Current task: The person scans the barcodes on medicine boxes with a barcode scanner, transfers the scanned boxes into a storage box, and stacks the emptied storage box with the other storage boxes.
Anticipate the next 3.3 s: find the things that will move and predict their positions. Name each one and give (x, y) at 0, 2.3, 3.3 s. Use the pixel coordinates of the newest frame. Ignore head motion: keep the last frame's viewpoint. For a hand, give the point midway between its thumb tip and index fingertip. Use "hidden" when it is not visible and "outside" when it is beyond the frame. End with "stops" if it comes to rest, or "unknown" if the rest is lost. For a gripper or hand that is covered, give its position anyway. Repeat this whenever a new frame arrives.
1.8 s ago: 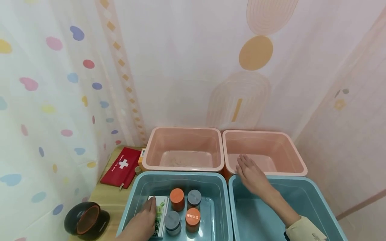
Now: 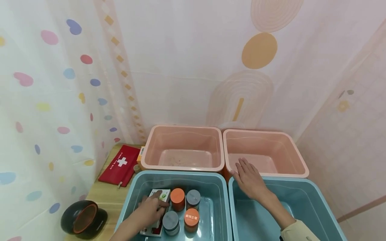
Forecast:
green and white medicine box: (156, 206) (107, 212) (165, 141)
left hand: (158, 207) (111, 226) (165, 150)

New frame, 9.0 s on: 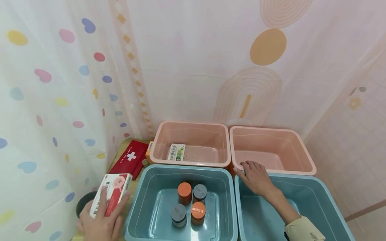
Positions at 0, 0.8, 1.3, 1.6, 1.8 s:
red and white medicine box: (111, 195) (112, 207) (110, 205) (109, 180) (125, 159)
left hand: (118, 206) (119, 220) (115, 211) (116, 187) (130, 168)

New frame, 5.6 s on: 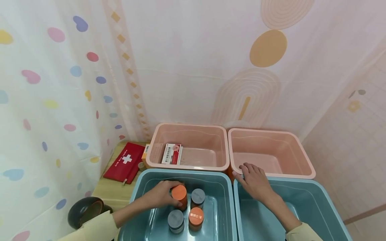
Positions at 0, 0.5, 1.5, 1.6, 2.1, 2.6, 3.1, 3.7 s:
orange bottle with plain orange cap: (180, 197) (168, 187) (95, 212) (96, 214) (101, 214) (108, 212) (105, 204) (174, 134)
left hand: (176, 194) (164, 174) (92, 200) (94, 202) (95, 203) (106, 198) (105, 189) (170, 129)

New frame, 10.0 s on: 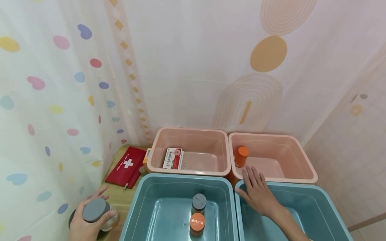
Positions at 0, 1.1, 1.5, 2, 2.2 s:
gray-capped bottle with white label: (101, 214) (101, 217) (99, 216) (113, 181) (134, 164)
left hand: (104, 198) (107, 201) (103, 199) (110, 166) (126, 154)

